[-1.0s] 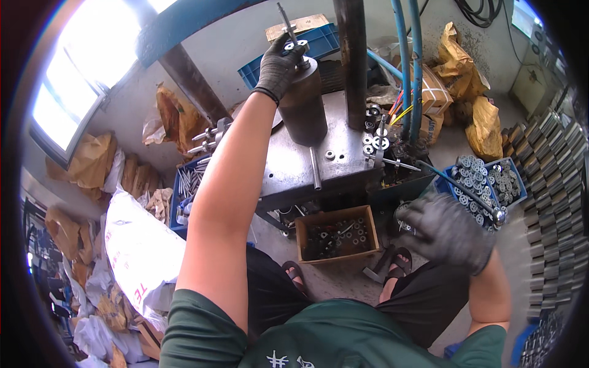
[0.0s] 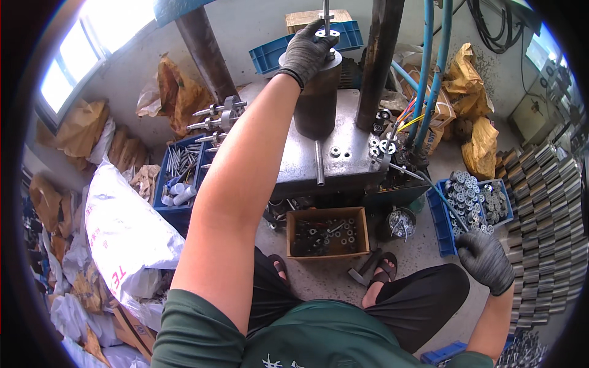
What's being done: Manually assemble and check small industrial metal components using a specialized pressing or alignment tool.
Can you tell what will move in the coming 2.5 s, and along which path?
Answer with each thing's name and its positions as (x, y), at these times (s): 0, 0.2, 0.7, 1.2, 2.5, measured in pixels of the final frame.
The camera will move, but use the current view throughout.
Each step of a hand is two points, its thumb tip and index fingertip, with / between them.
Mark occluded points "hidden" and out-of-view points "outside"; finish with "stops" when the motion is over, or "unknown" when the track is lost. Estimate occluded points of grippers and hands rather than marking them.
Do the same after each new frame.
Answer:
left hand: (339, 40)/(323, 24) (337, 40)/(321, 23) (339, 42)/(325, 25) (323, 49)/(323, 48) (336, 34)/(333, 33)
right hand: (461, 252)/(460, 245) (456, 265)/(454, 261) (464, 257)/(461, 252) (472, 241)/(466, 233) (460, 256)/(457, 244)

